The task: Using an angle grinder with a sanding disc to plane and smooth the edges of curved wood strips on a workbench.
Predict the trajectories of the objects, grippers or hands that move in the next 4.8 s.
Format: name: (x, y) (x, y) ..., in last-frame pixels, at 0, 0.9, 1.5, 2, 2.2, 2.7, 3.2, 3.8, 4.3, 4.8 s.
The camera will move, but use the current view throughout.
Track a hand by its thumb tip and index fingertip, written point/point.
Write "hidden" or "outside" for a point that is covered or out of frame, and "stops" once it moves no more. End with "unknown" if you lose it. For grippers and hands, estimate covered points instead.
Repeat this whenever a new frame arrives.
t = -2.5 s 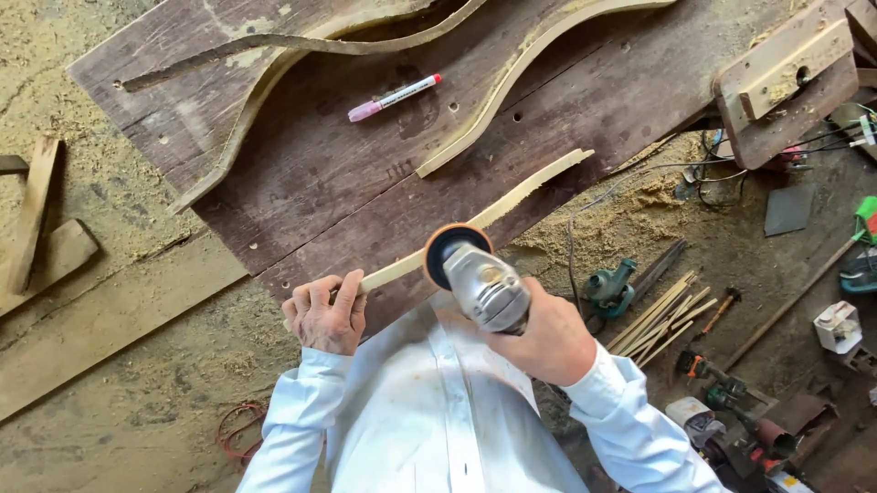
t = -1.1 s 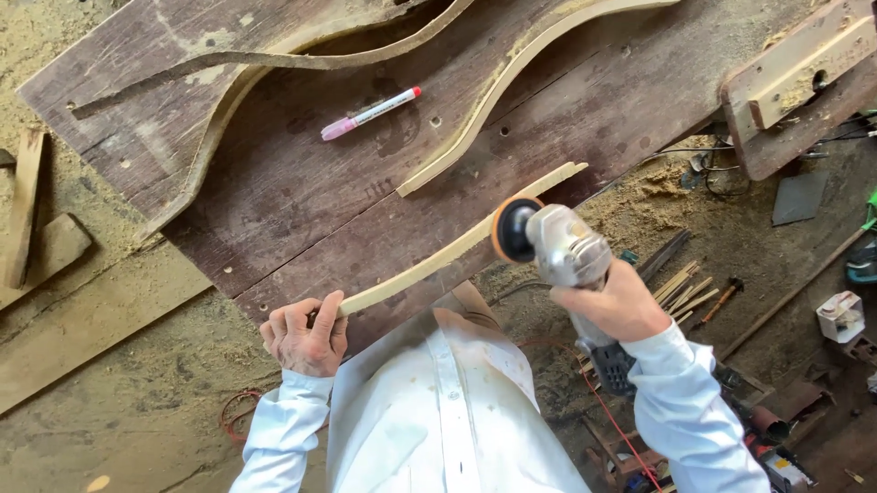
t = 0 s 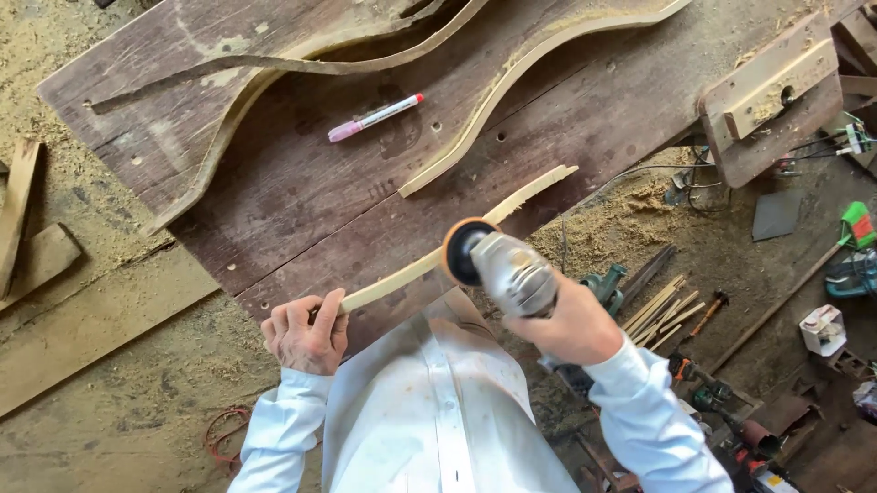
silver angle grinder with orange sanding disc: (521, 288) (606, 219) (608, 225) (632, 219) (624, 242) (418, 283) (632, 244) (665, 304) (658, 325) (574, 333)
curved pale wood strip with tapered tip: (438, 256) (454, 251) (452, 251) (455, 247) (461, 220) (446, 216) (448, 210) (370, 203) (391, 211) (394, 283)
left hand: (343, 306)/(343, 296) (347, 309)/(343, 297) (346, 309)/(342, 297) (349, 308)/(341, 293) (348, 303)/(336, 280) (346, 302)/(339, 280) (339, 300)/(330, 281) (495, 178)/(498, 186) (316, 215)/(323, 201) (338, 316)/(327, 283)
right hand: (498, 321)/(516, 293) (576, 235)/(599, 222) (574, 247)/(597, 234) (598, 242)/(615, 238) (597, 273)/(607, 261) (419, 318)/(451, 294) (603, 261)/(619, 256) (636, 319)/(643, 314) (628, 339)/(638, 332) (539, 354)/(559, 344)

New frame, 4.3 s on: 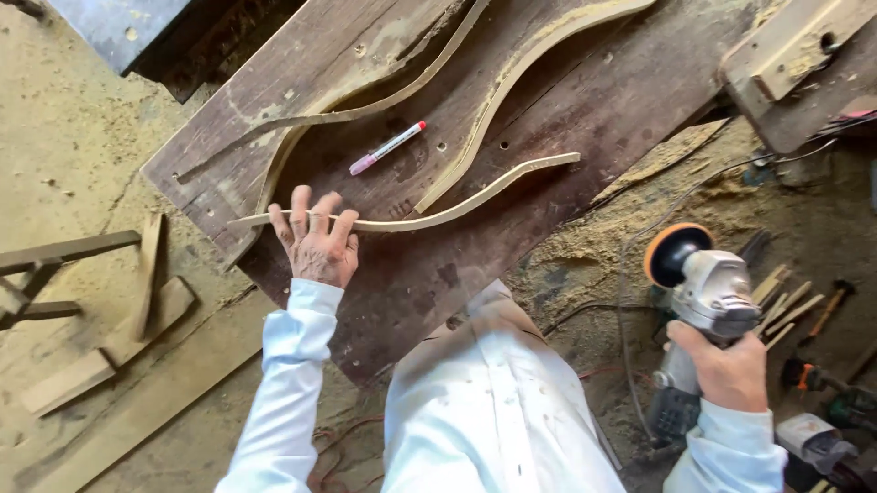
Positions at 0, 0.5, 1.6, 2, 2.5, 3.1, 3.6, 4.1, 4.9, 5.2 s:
silver angle grinder with orange sanding disc: (710, 310) (605, 323) (536, 272) (549, 271) (527, 290) (535, 280) (533, 272) (499, 300) (564, 234) (590, 221)
curved pale wood strip with tapered tip: (414, 225) (423, 290) (424, 280) (425, 281) (423, 280) (423, 281) (425, 278) (419, 284) (428, 282) (432, 281)
left hand: (349, 237)/(353, 223) (377, 324)/(365, 295) (374, 309)/(368, 295) (374, 309)/(367, 295) (376, 309)/(367, 295) (378, 310)/(367, 296) (377, 308)/(367, 294) (378, 310)/(367, 295) (378, 321)/(368, 297) (379, 321)/(369, 297)
right hand: (676, 327)/(689, 319) (570, 347)/(592, 336) (517, 303)/(526, 279) (526, 299)/(533, 280) (507, 324)/(515, 300) (516, 312)/(522, 292) (513, 308)/(520, 288) (489, 342)/(509, 311) (545, 262)/(558, 241) (558, 247)/(585, 231)

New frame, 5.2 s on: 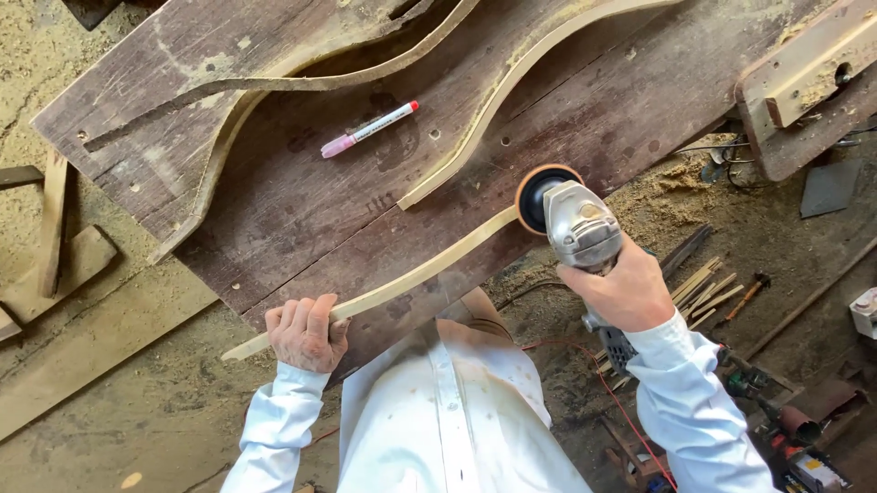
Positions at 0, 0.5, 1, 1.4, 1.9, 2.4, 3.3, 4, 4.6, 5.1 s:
silver angle grinder with orange sanding disc: (585, 241) (605, 231) (520, 300) (533, 279) (528, 311) (531, 289) (571, 252) (565, 239) (571, 246) (606, 284)
curved pale wood strip with tapered tip: (406, 282) (407, 282) (395, 285) (396, 284) (398, 288) (395, 286) (402, 283) (399, 285) (401, 283) (420, 299)
left hand: (344, 327)/(333, 296) (345, 325)/(335, 297) (344, 325)/(331, 295) (339, 319)/(328, 297) (340, 321)/(329, 298) (338, 320)/(327, 298) (339, 319)/(329, 298) (340, 319)/(328, 298) (340, 320)/(328, 299) (368, 319)/(360, 301)
right hand: (550, 267)/(577, 249) (572, 255)/(599, 242) (499, 330)/(507, 305) (521, 316)/(517, 289) (527, 350)/(518, 323) (522, 321)/(517, 291) (555, 287)/(567, 249) (551, 268)/(578, 242) (557, 277)/(580, 250) (579, 324)/(594, 304)

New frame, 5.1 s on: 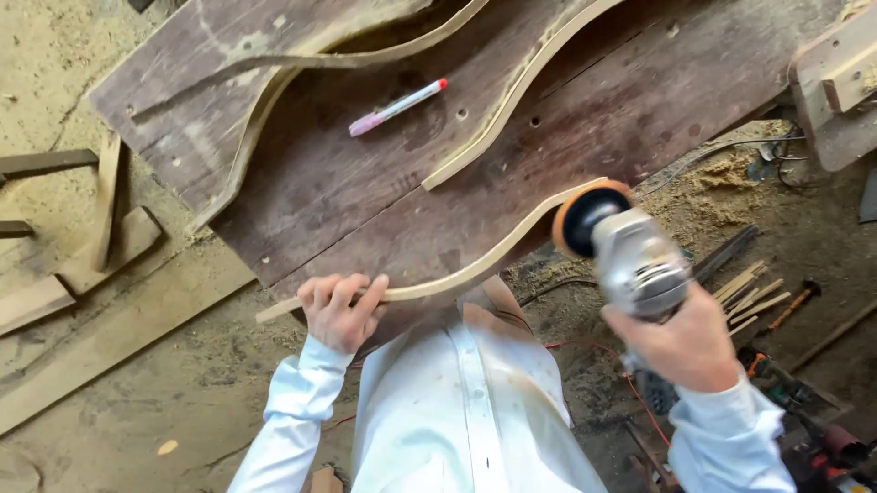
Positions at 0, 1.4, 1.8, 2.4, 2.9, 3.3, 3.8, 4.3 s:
silver angle grinder with orange sanding disc: (640, 275) (704, 285) (716, 294) (547, 330) (454, 299) (514, 262) (537, 221) (436, 281)
curved pale wood strip with tapered tip: (445, 283) (399, 37) (375, 42) stops
curved pale wood strip with blunt ends: (544, 48) (544, 48) outside (443, 227) (441, 225) (435, 229) (439, 225) (441, 223)
left hand: (392, 299)/(386, 281) (306, 108)/(282, 98) (478, 172)/(458, 140) (326, 341)/(341, 324) (325, 334)/(333, 321) stops
right hand: (608, 316)/(625, 296) (669, 299)/(676, 286) (680, 306)/(689, 294) (519, 367)/(540, 341) (439, 342)/(469, 307) (492, 298)/(536, 268) (506, 256)/(551, 241) (413, 326)/(447, 292)

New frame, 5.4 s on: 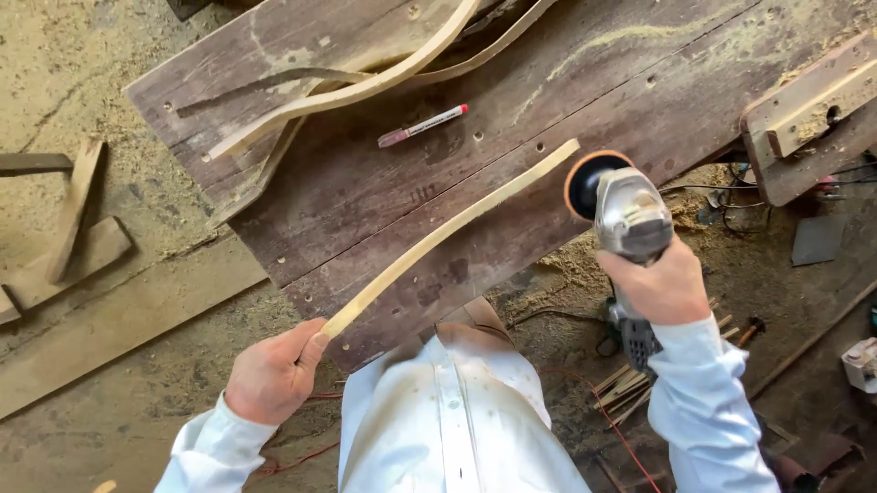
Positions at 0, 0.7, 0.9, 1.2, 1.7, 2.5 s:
silver angle grinder with orange sanding disc: (632, 233) (608, 203) (627, 210) (573, 217) (622, 178) (603, 179)
curved pale wood strip with blunt ends: (440, 234) (442, 225) (443, 224) (442, 224) (444, 219) (441, 209)
left hand: (321, 339)/(325, 328) (306, 348)/(303, 333) (302, 351)/(298, 335) (298, 350)/(296, 337) (298, 347)/(296, 334) (302, 341)/(297, 327)
right hand: (599, 260)/(619, 246) (592, 238)/(609, 220) (611, 244)/(621, 216) (571, 246)/(590, 227) (615, 203)/(610, 194) (598, 208)/(597, 187)

